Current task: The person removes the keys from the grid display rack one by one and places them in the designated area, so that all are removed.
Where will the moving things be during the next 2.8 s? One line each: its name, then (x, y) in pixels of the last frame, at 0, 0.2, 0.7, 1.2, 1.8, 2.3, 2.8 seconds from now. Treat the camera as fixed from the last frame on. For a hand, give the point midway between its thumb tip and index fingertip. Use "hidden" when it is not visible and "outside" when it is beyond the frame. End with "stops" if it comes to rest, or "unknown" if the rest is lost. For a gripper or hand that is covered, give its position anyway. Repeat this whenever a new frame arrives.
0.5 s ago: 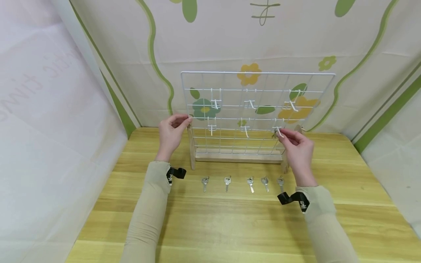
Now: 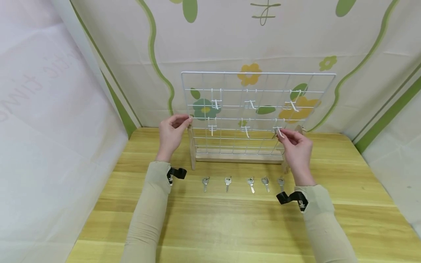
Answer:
small silver key: (276, 134) (276, 134) (280, 141) (285, 150) (298, 170) (298, 182) (296, 186)
right hand: (281, 132) (281, 132) (286, 138) (292, 144) (306, 163) (304, 175) (299, 178)

